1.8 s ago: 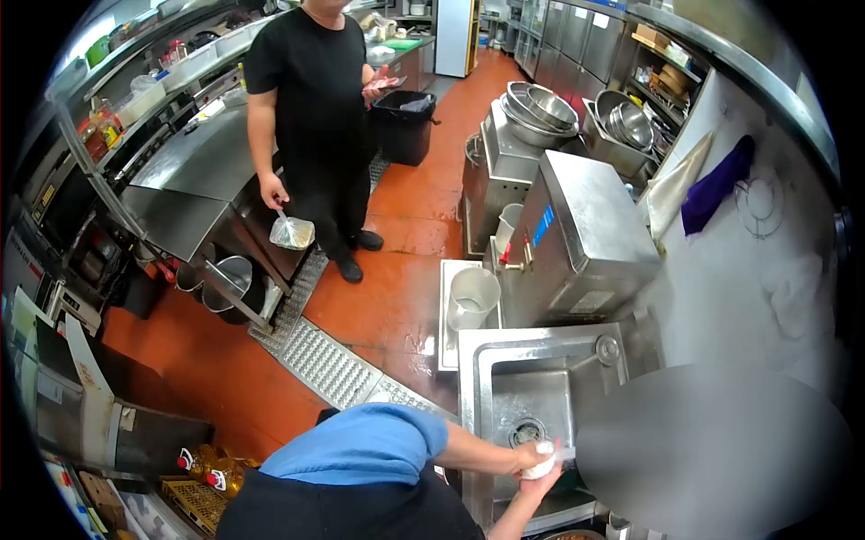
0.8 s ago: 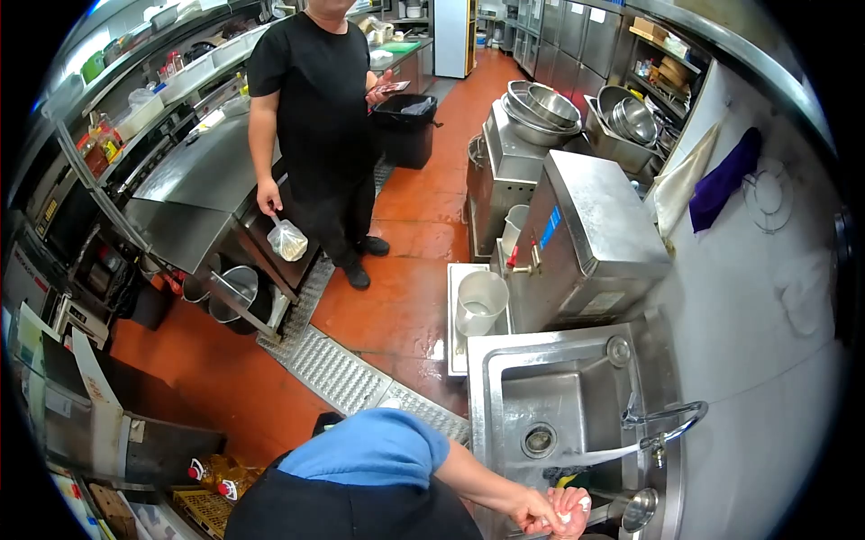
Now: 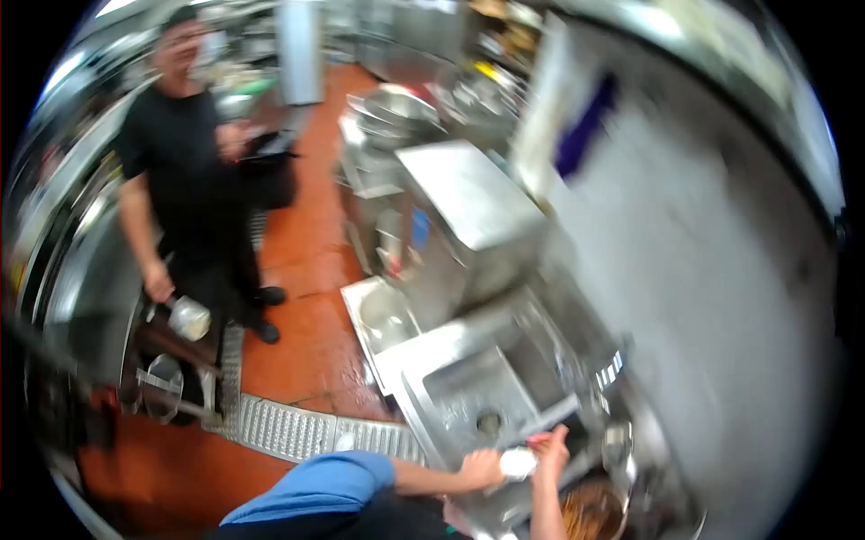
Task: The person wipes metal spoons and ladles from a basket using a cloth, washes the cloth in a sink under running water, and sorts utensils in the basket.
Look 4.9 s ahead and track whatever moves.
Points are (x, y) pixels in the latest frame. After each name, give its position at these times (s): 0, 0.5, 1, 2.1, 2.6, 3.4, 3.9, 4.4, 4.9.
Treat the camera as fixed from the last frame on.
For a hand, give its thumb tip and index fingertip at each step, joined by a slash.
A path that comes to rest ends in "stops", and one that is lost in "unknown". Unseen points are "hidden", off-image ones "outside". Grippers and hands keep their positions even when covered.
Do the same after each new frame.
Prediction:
white cloth: (518, 463) (269, 393) (280, 360) (261, 218) (277, 148) (296, 91) (343, 81) (318, 63) (328, 44)
left hand: (498, 477)/(489, 467) (291, 406)/(290, 412) (286, 390)/(283, 407) (275, 215)/(276, 219) (260, 166)/(260, 171) (298, 95)/(294, 91) (316, 87)/(317, 87) (315, 63)/(320, 66) (328, 40)/(332, 41)
right hand: (562, 422)/(547, 434) (557, 349)/(561, 342) (282, 349)/(271, 326) (253, 188)/(251, 189) (243, 138)/(243, 136) (300, 87)/(300, 85) (351, 71)/(354, 73) (317, 63)/(318, 65) (338, 45)/(332, 45)

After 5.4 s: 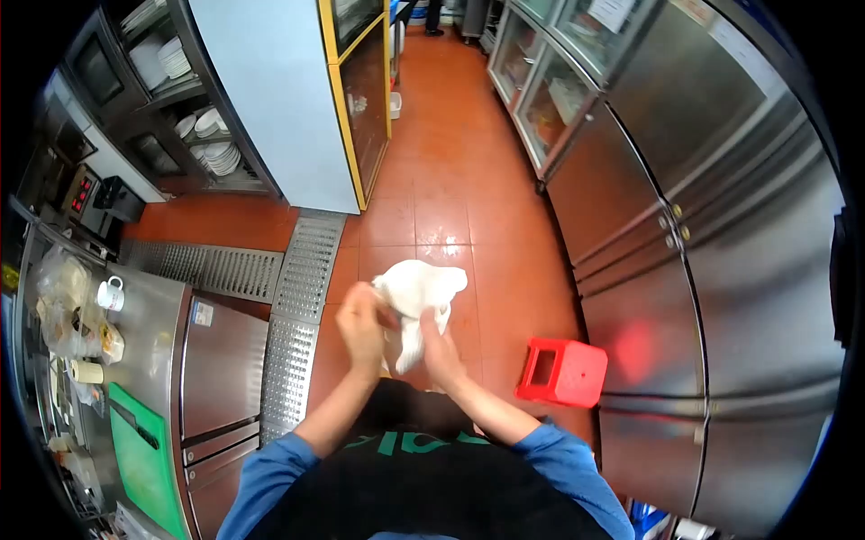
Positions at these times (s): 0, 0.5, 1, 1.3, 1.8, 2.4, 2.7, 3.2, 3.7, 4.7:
white cloth: (419, 297) (452, 116) (456, 28) (437, 40) (466, 19) outside outside (524, 2) (523, 9) outside
left hand: (359, 286)/(380, 304) (442, 106)/(452, 122) (461, 16)/(458, 17) (440, 23)/(446, 29) (466, 6)/(471, 11) outside outside outside outside outside
right hand: (423, 313)/(417, 308) (447, 121)/(457, 128) (471, 31)/(455, 34) (444, 30)/(439, 40) (469, 9)/(466, 10) outside outside outside (516, 3)/(520, 4) outside

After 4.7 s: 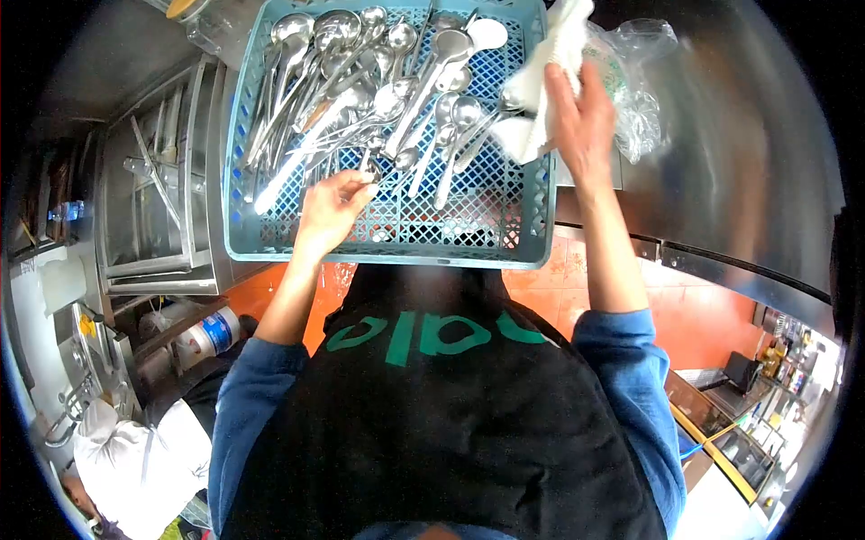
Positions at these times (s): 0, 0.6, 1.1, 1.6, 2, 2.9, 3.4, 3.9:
white cloth: (547, 78) (454, 133) (391, 132) (350, 113) (488, 202) (508, 212) stops
left hand: (376, 190)/(369, 178) (343, 201)/(331, 187) (313, 158)/(304, 145) (320, 185)/(323, 161) (350, 229)/(354, 201) (417, 166)/(411, 131) (391, 136)/(392, 105) (592, 316)/(600, 308)
right hand: (530, 80)/(546, 74) (449, 144)/(442, 125) (361, 134)/(362, 123) (395, 155)/(401, 131) (455, 248)/(472, 233) (580, 349)/(578, 334) (528, 318)/(531, 304) (561, 401)/(556, 408)

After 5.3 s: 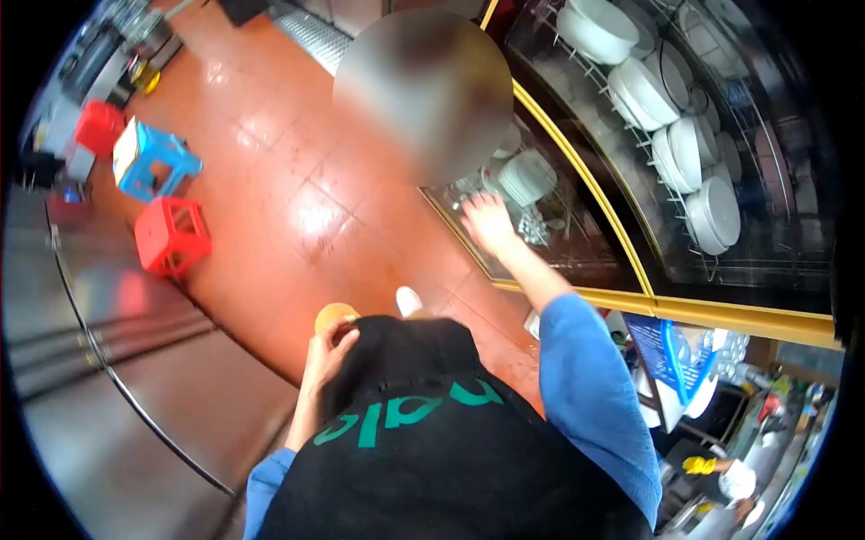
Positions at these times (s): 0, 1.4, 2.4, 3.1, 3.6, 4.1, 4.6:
yellow-framed lower glass cabinet door: (541, 202) (541, 202) (383, 238) (344, 160) hidden hidden hidden
left hand: (356, 331)/(350, 317) (322, 157)/(326, 162) (364, 238)/(362, 206) (287, 112)/(287, 84) (455, 265)/(452, 248) (610, 432)/(610, 429) (633, 511)/(630, 508)
right hand: (469, 226)/(471, 214) (552, 292)/(565, 302) (369, 410)/(384, 411) (375, 444)/(375, 442) (545, 474)/(543, 470) (541, 508)/(536, 505) outside

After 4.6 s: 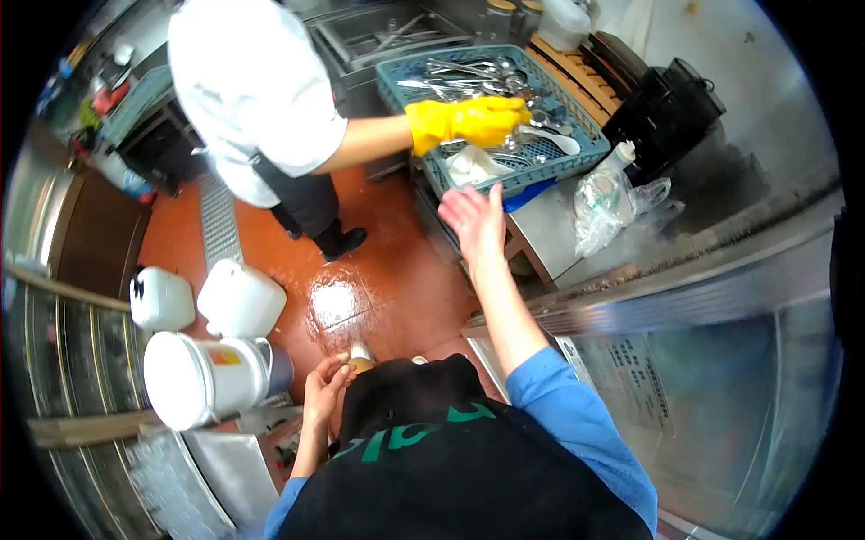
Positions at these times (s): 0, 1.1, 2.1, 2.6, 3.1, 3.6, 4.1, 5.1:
metal cake server with wooden handle: hidden (570, 183) (235, 499) (108, 231) (134, 190) (125, 207) (84, 348) (138, 519)
left hand: (348, 369)/(347, 356) (433, 201)/(449, 196) (312, 418)/(313, 424) (195, 359)/(189, 373) (167, 327)/(150, 345) (160, 327)/(155, 356) (120, 353)/(119, 367) (135, 514)/(137, 511)
right hand: (494, 193)/(465, 197) (557, 190)/(556, 187) (215, 450)/(219, 458) (119, 224)/(119, 226) (133, 169)/(136, 173) (119, 194)/(124, 196) (81, 328)/(86, 331) outside

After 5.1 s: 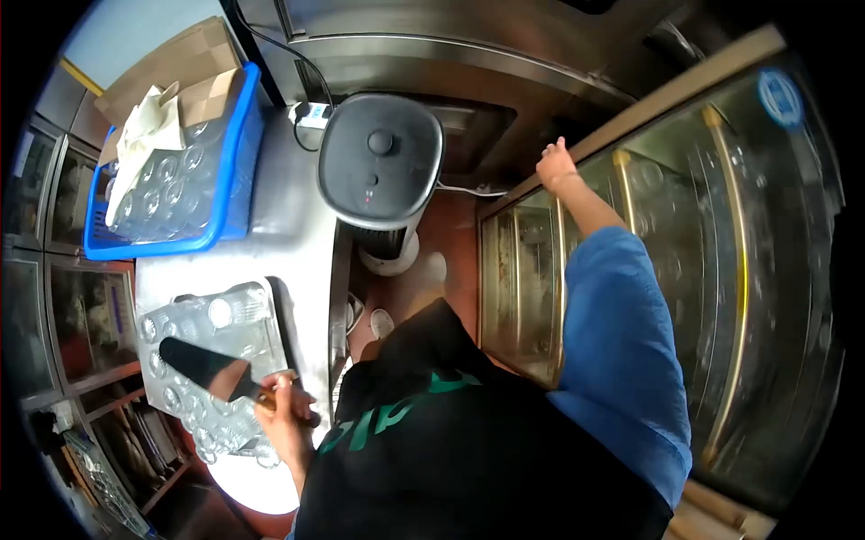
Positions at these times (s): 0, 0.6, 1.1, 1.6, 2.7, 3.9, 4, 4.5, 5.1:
metal cake server with wooden handle: (236, 382) (215, 234) (334, 93) (422, 111) hidden hidden hidden hidden hidden
steel cabinet door with dark window: (473, 135) (467, 142) (454, 87) (454, 87) (460, 107) hidden hidden hidden hidden
left hand: (282, 377)/(289, 377) (259, 226)/(266, 233) (413, 76)/(429, 77) (409, 170)/(410, 146) (307, 212)/(316, 216) (410, 410)/(406, 403) (419, 443)/(423, 429) (386, 521)/(387, 514) (440, 538)/(441, 535)
right hand: (543, 172)/(546, 166) (521, 146)/(534, 137) (460, 103)/(443, 111) (461, 101)/(455, 120) (416, 98)/(418, 92) (402, 199)/(398, 202) (403, 271)/(403, 270) (372, 515)/(373, 510) (331, 503)/(340, 496)

